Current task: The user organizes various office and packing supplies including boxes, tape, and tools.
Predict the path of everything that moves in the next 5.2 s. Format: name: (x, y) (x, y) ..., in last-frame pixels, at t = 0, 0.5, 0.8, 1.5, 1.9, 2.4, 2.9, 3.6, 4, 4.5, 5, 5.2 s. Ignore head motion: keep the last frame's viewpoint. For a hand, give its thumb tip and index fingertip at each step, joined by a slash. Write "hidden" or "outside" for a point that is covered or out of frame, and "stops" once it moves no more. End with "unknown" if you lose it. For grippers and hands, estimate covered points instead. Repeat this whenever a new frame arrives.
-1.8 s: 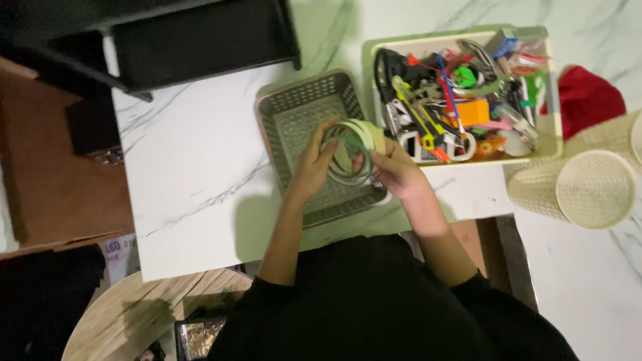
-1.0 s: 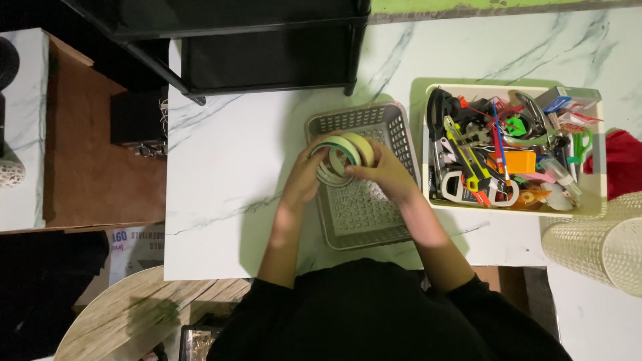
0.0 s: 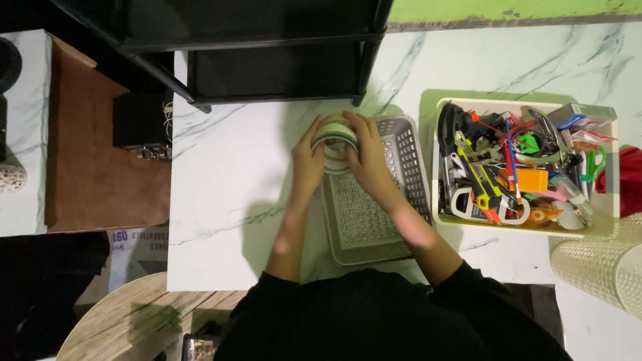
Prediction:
stack of tape rolls: (335, 143) (341, 150) (341, 156) (344, 152) (336, 129) (324, 75) (327, 73) (329, 65) (331, 67) stops
left hand: (322, 142)/(319, 115) (326, 155)/(325, 120) (326, 153)/(326, 127) (328, 145)/(333, 123) (324, 125)/(318, 105) (305, 74)/(307, 61) (319, 52)/(308, 33) (305, 39)/(303, 43) (321, 41)/(314, 39) (345, 79)/(326, 40) (343, 80)/(323, 38) (346, 75)/(326, 38)
right hand: (348, 145)/(346, 112) (356, 151)/(354, 119) (354, 148)/(351, 124) (353, 144)/(352, 124) (356, 119)/(354, 101) (343, 117)/(368, 74) (354, 125)/(366, 90) (351, 132)/(360, 98) (351, 135)/(360, 100) stops

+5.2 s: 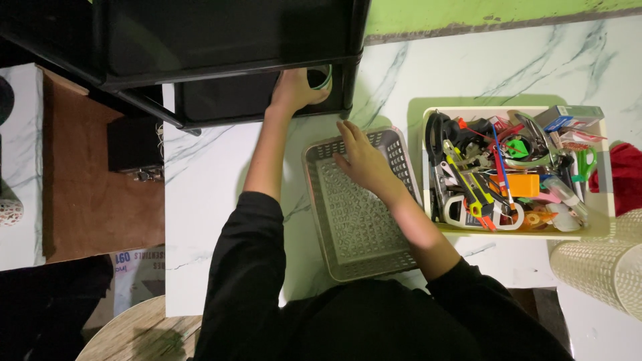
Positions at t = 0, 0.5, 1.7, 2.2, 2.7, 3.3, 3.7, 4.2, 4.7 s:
stack of tape rolls: (317, 82) (316, 82) (317, 73) (321, 59) stops
yellow and black utility knife: (463, 178) (463, 178) (463, 178) (463, 178) (463, 178) (489, 209) (514, 236) (638, 279) (627, 271)
left hand: (328, 92)/(306, 58) (324, 102)/(304, 60) (323, 87)/(296, 59) (320, 90)/(300, 63) (411, 196)/(413, 183) (459, 207)/(457, 195) (497, 210)/(492, 199) (584, 243)/(588, 227) (607, 296)/(633, 272)
right hand: (336, 156)/(341, 122) (336, 158)/(341, 124) (338, 154)/(344, 120) (357, 162)/(367, 126) (470, 197)/(490, 177) (504, 234)/(521, 213) (527, 263)/(537, 240) outside (633, 281)/outside

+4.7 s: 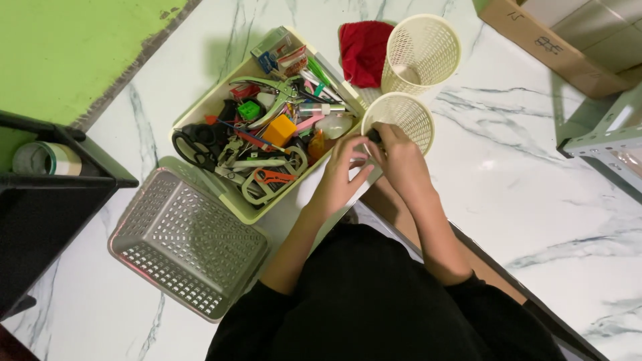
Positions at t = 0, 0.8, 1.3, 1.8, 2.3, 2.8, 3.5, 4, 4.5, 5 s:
red-handled pliers: hidden hidden hidden (97, 190) (65, 266) (41, 299) (50, 307) (58, 317) (41, 330) (64, 301)
left hand: (371, 168)/(367, 139) (249, 152)/(232, 136) (234, 150)/(208, 133) (188, 160)/(162, 154) (194, 187)/(173, 183) (176, 204)/(161, 200) (156, 224)/(148, 219) (152, 220)/(155, 212) (178, 210)/(168, 203) (182, 205)/(179, 197)
right hand: (370, 146)/(377, 128) (321, 154)/(318, 135) (271, 177)/(255, 166) (264, 168)/(254, 152) (230, 192)/(214, 175) (232, 194)/(213, 185) (235, 213)/(213, 206) (237, 222)/(211, 214) (220, 252)/(189, 232) (226, 228)/(223, 220)

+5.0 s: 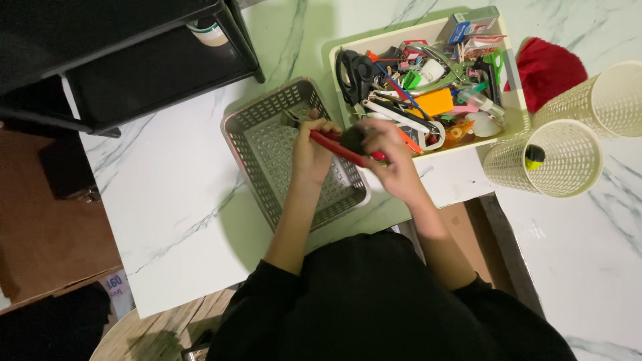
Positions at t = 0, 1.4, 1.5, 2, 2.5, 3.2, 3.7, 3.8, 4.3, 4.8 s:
red-handled pliers: (324, 139) (321, 158) stops
black-handled scissors: (354, 76) (342, 69) (338, 67) (298, 144) (293, 174) (312, 176) (303, 180) (305, 178) (305, 167) (305, 167)
white plastic frame tool with long arm: (414, 135) (414, 135) (414, 135) (414, 135) (414, 135) (407, 134) (407, 134) (407, 134) (416, 127) (441, 108)
left hand: (318, 122)/(316, 112) (327, 154)/(316, 141) (326, 153)/(315, 141) (295, 144)/(301, 141) (294, 160)/(290, 160) (316, 166)/(297, 156) (307, 171)/(287, 156) (307, 168)/(287, 153) (337, 151)/(331, 144) (367, 129)/(381, 131)
right hand: (363, 163)/(372, 153) (333, 87)/(349, 44) (332, 89)/(345, 39) (319, 159)/(286, 151) (332, 196)/(295, 185) (369, 158)/(382, 151) (368, 156)/(380, 153) (367, 155)/(380, 151) (383, 144)/(394, 145) (435, 109)/(447, 124)

